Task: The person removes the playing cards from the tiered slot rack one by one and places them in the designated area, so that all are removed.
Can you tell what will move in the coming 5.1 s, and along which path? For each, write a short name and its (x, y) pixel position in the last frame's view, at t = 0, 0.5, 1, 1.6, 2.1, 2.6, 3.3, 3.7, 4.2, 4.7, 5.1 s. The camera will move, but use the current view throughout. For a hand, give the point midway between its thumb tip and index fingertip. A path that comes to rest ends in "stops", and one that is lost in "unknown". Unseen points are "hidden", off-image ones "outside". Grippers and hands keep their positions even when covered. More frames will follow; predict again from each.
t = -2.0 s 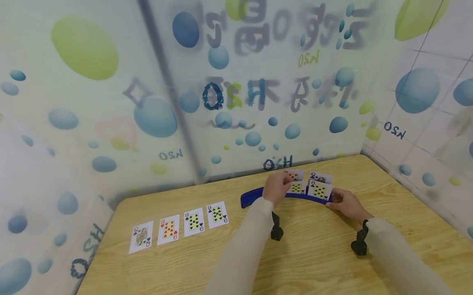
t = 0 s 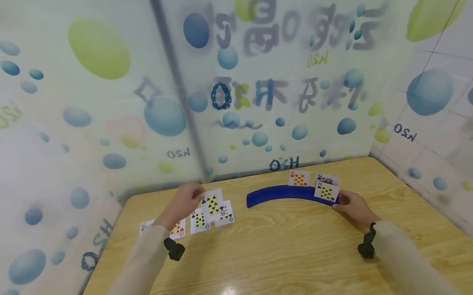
eight of clubs playing card: (213, 205) (178, 232) (146, 260) (141, 270) (142, 270) (144, 269) stops
left hand: (202, 195) (166, 220) (136, 246) (131, 256) (133, 258) (133, 258) (165, 236) (205, 220) (252, 198) (276, 177) (286, 171)

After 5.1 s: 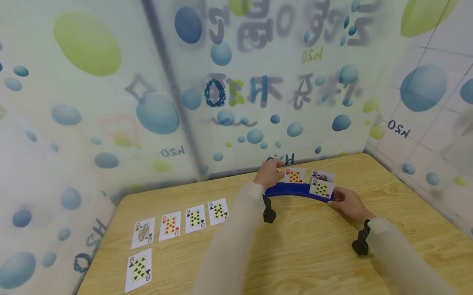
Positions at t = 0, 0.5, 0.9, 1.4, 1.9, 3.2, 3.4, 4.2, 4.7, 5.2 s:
eight of hearts playing card: (294, 176) (295, 178) (292, 178) (280, 175) (257, 174) (192, 217) (183, 227) (168, 252) (166, 258) (167, 258)
left hand: (281, 169) (288, 173) (284, 172) (271, 168) (247, 166) (181, 205) (172, 215) (159, 240) (158, 246) (159, 246)

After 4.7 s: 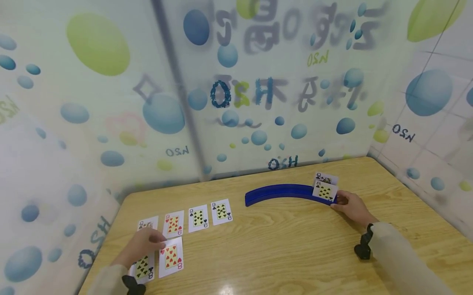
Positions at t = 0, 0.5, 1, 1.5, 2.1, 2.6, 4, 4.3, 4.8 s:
left hand: (161, 244) (162, 244) (162, 245) (162, 242) (196, 222) (235, 206) (310, 183) (312, 180) (316, 182)

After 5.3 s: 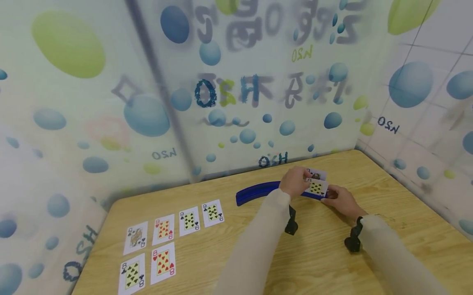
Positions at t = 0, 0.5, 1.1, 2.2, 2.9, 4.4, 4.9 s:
eight of spades playing card: (316, 188) (315, 190) (308, 186) (259, 195) (228, 214) (191, 253) (192, 254)
left hand: (308, 180) (305, 185) (294, 182) (249, 184) (215, 203) (180, 240) (180, 242)

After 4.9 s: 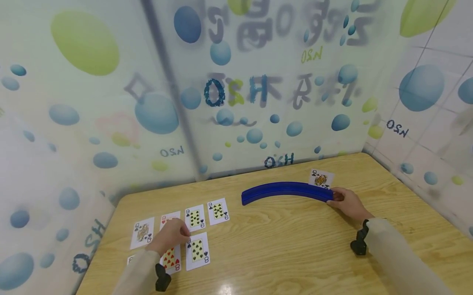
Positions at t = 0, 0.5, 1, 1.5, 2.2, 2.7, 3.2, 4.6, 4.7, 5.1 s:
queen of clubs playing card: (321, 179) (321, 179) (321, 179) (321, 179) (321, 179) (321, 179) (321, 179) (314, 178) (312, 177) (301, 173)
left hand: (186, 239) (186, 239) (190, 235) (224, 220) (278, 196) (296, 178) (308, 169) (303, 174) (301, 173) (290, 170)

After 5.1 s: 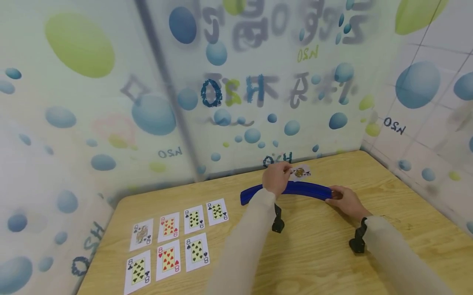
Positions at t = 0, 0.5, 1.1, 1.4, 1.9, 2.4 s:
queen of clubs playing card: (299, 172) (277, 181) (253, 205) (239, 218) (227, 237) (223, 241)
left hand: (288, 169) (265, 174) (242, 194) (227, 206) (215, 225) (212, 230)

